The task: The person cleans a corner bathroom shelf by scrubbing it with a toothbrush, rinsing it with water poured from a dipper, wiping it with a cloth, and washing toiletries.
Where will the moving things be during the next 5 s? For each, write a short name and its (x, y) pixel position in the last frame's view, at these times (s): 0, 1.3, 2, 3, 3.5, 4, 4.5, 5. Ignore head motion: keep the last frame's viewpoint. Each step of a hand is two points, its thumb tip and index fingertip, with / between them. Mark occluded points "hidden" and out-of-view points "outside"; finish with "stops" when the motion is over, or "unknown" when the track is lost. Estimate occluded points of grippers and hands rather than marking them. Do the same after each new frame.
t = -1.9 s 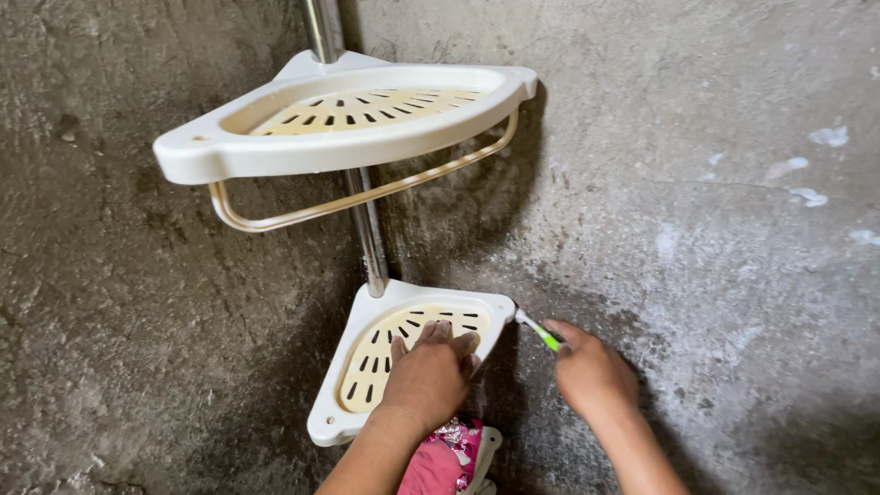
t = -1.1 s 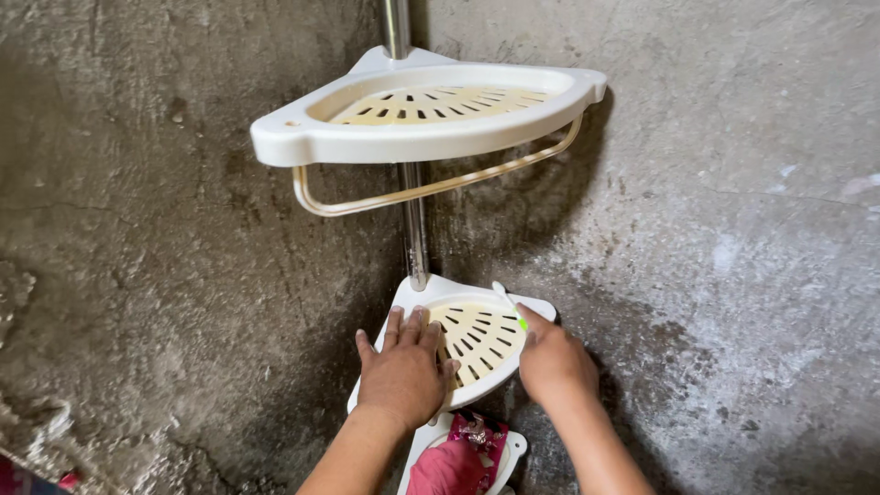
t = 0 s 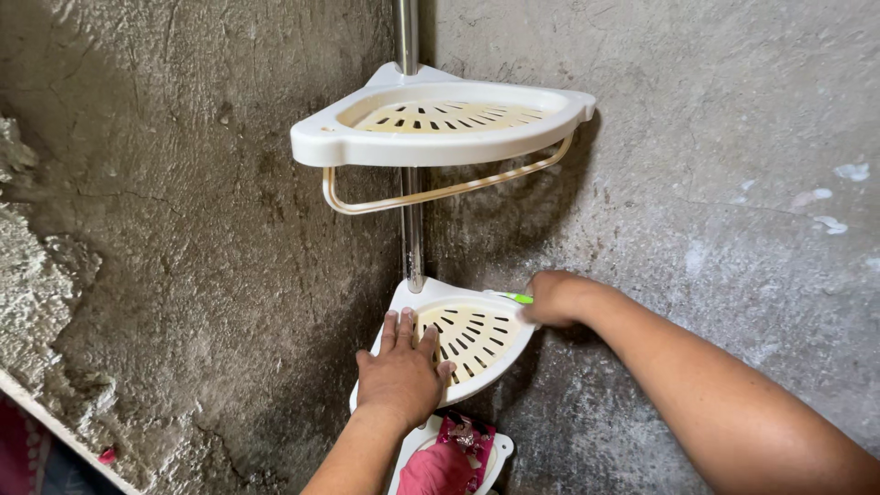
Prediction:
green and white toothbrush: (524, 298) (534, 399) (510, 475) outside outside outside outside outside
left hand: (447, 363)/(429, 327) (475, 394)/(478, 377) (422, 458)/(443, 419) (371, 451)/(373, 395) (383, 454)/(388, 412) (399, 466)/(398, 443) outside/(432, 479) outside
right hand: (525, 316)/(542, 305) (524, 432)/(534, 401) outside/(508, 471) outside outside outside outside outside

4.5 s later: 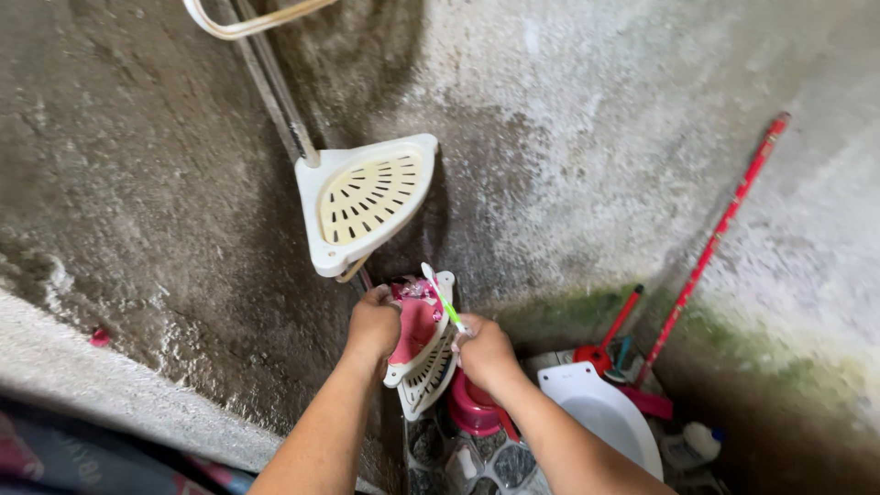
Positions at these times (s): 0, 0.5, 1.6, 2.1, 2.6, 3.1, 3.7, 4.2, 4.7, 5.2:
green and white toothbrush: (451, 311) (446, 314) (440, 346) (459, 376) (465, 385) (466, 388) (468, 329) (459, 269) (414, 249) (389, 256)
red plastic dipper: (477, 393) (477, 393) (477, 393) (477, 393) (488, 408) (495, 416) (522, 380) (566, 367) (576, 398) (560, 398)
left hand: (396, 302)/(389, 286) (453, 313)/(453, 310) (441, 359)/(437, 336) (459, 381)/(457, 379) (466, 390)/(465, 393) (468, 392)/(466, 395) (472, 333)/(464, 323) (477, 284)/(454, 275) (448, 280)/(450, 279) (434, 273)/(439, 273)
right hand: (458, 338)/(447, 324) (457, 345)/(451, 319) (449, 377)/(447, 359) (480, 384)/(485, 374) (489, 391)/(493, 399) (501, 406)/(499, 410) (527, 352)/(528, 369) (519, 295)/(526, 320) (500, 272)/(513, 303) (495, 269)/(494, 282)

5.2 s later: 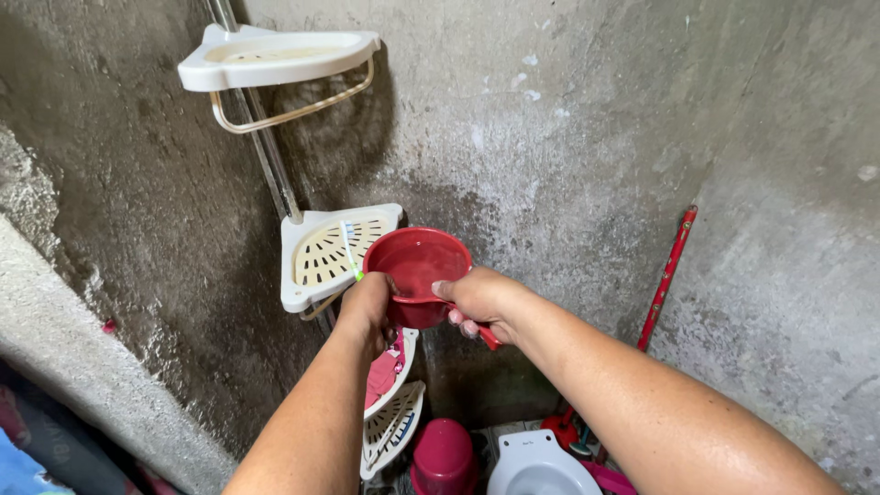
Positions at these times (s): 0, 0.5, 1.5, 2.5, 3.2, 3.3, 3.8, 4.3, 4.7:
green and white toothbrush: (357, 272) (343, 240) (299, 213) (302, 239) (308, 241) (307, 241) (290, 218) (271, 192) (262, 182)
red plastic dipper: (418, 275) (408, 247) (351, 211) (348, 200) (356, 197) (357, 197) (353, 193) (317, 169) (322, 166)
left hand: (391, 289)/(395, 292) (376, 252)/(383, 257) (331, 224)/(345, 235) (310, 251)/(309, 260) (306, 262)/(307, 248) (302, 262)/(302, 253) (295, 248)/(293, 234) (265, 204)/(266, 188) (258, 192)/(261, 191)
right hand: (436, 286)/(437, 299) (457, 257)/(460, 227) (373, 206)/(412, 173) (374, 176)/(382, 159) (383, 175)/(388, 165) (383, 173)/(389, 165) (377, 168)/(384, 158) (339, 133)/(348, 127) (339, 130)/(347, 129)

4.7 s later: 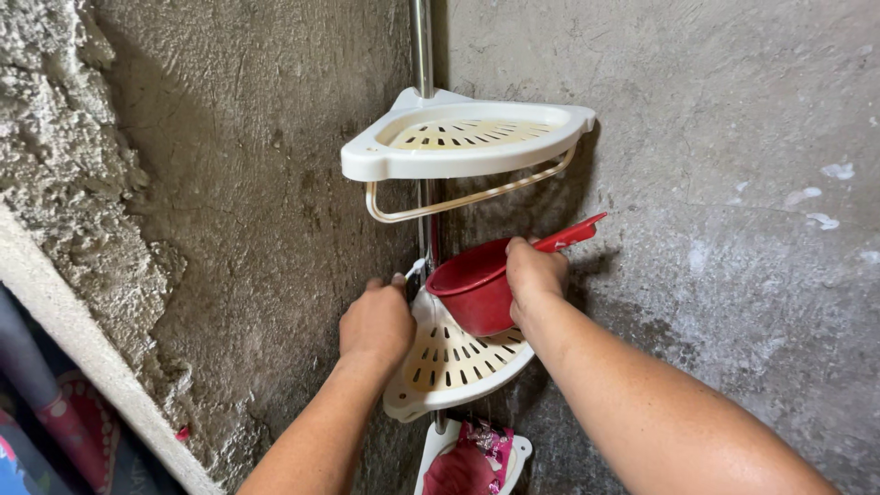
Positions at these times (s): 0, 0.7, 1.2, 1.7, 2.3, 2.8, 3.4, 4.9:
green and white toothbrush: (404, 279) (409, 311) (412, 332) (407, 321) (447, 349) (456, 353) (490, 342) (537, 354)
red plastic dipper: (480, 285) (472, 255) (484, 314) (470, 332) (455, 353) (466, 353) (464, 354) (485, 344)
left hand: (395, 294)/(400, 287) (407, 287)/(415, 273) (415, 344)/(409, 339) (418, 338)/(409, 337) (437, 366)/(441, 354) (454, 374)/(435, 358) (468, 406)/(476, 396) (461, 374)/(449, 370)
right hand: (514, 243)/(522, 240) (515, 226)/(517, 217) (526, 292)/(526, 279) (493, 331)/(535, 307) (483, 390)/(471, 380) (431, 357)/(443, 373) (480, 340)/(473, 368) (539, 365)/(538, 353)

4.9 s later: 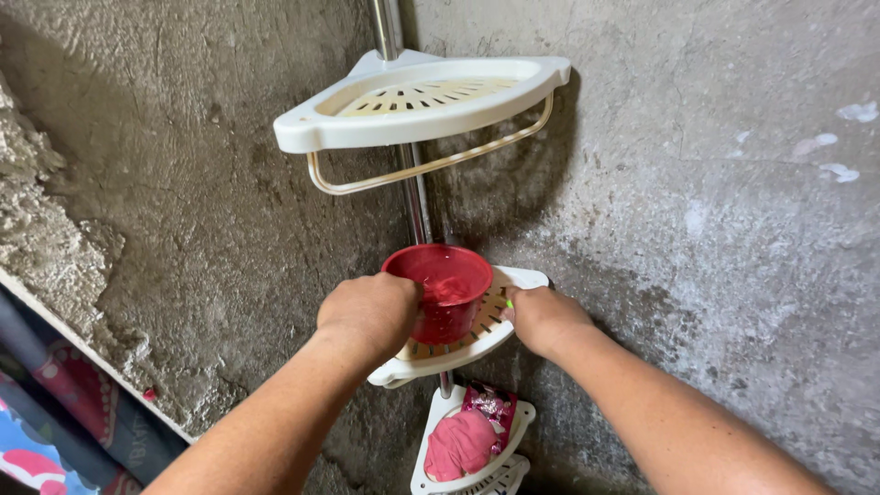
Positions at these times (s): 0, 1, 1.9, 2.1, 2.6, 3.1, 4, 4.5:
green and white toothbrush: (509, 304) (461, 268) (522, 277) (497, 270) (518, 282) (540, 295) hidden hidden
red plastic dipper: (437, 292) (419, 302) (442, 294) (446, 295) (457, 292) (456, 289) (448, 299) (409, 302)
left hand: (409, 321)/(402, 318) (390, 295)/(387, 291) (413, 289)/(411, 286) (418, 287)/(421, 282) (424, 287)/(426, 281) (415, 284)/(426, 278) (414, 289)/(414, 280) (371, 288)/(372, 279)
right hand: (508, 313)/(512, 303) (450, 279)/(447, 287) (532, 284)/(529, 281) (507, 297)/(499, 281) (536, 278)/(538, 269) (552, 303)/(550, 298) (546, 309)/(538, 299) (517, 290)/(518, 282)

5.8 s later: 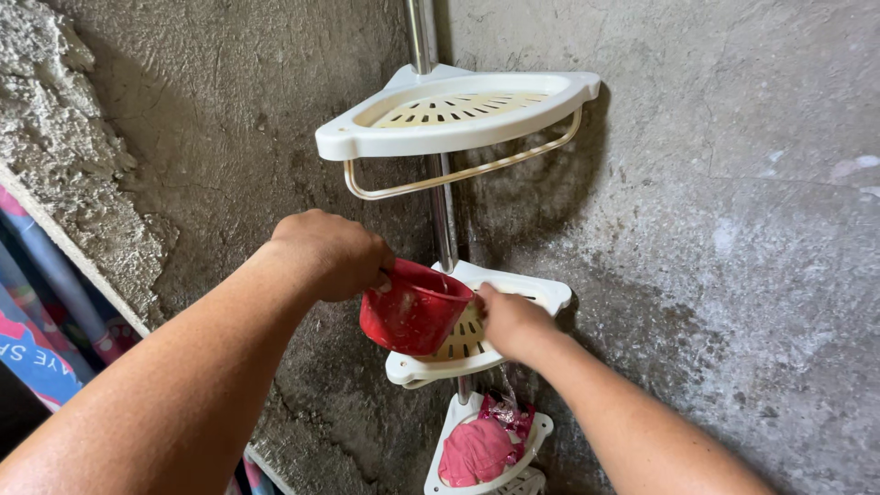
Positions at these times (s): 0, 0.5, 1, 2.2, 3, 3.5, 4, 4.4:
green and white toothbrush: (480, 298) (480, 308) (475, 283) (481, 277) (432, 317) (413, 313) hidden hidden
red plastic dipper: (414, 307) (408, 317) (419, 281) (420, 303) (341, 346) (286, 369) (307, 369) (318, 369)
left hand: (386, 289)/(386, 278) (376, 297)/(378, 292) (389, 257)/(388, 252) (384, 279)/(387, 280) (296, 313)/(318, 315) (235, 341)/(261, 328) (260, 348)/(269, 336) (271, 350)/(282, 335)
right hand: (493, 316)/(484, 288) (492, 315)/(485, 306) (488, 297)/(471, 280) (493, 286)/(480, 273) (448, 324)/(430, 316) (429, 318)/(424, 311) (419, 349)/(410, 340) (414, 343)/(414, 339)

